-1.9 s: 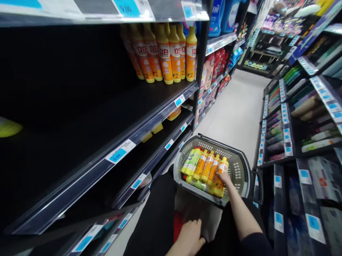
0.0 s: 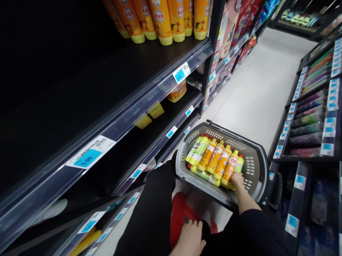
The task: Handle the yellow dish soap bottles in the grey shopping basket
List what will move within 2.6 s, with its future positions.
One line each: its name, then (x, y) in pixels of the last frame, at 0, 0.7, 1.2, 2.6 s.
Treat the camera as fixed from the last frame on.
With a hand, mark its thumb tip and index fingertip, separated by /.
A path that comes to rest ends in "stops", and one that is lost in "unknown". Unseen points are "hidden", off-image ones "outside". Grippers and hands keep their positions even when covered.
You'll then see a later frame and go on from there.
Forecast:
left hand: (203, 243)/(201, 225) (204, 244)/(201, 227) (205, 246)/(202, 227) (189, 178)/(182, 179)
right hand: (235, 171)/(239, 175) (228, 165)/(234, 167) (229, 164)/(233, 166) (253, 180)/(278, 189)

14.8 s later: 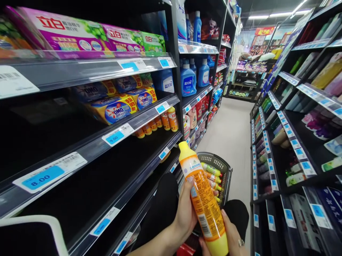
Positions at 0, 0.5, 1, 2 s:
orange-yellow dish soap bottle: (203, 199) (201, 199) (192, 199) (201, 198)
left hand: (194, 176)/(204, 178) (194, 178)/(196, 176) (178, 177)/(195, 172) (197, 200)/(201, 195)

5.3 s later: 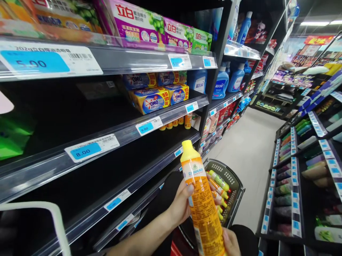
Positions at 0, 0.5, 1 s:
orange-yellow dish soap bottle: (203, 203) (200, 203) (195, 206)
left hand: (191, 187)/(206, 174) (190, 182)/(207, 182) (190, 175)/(206, 187)

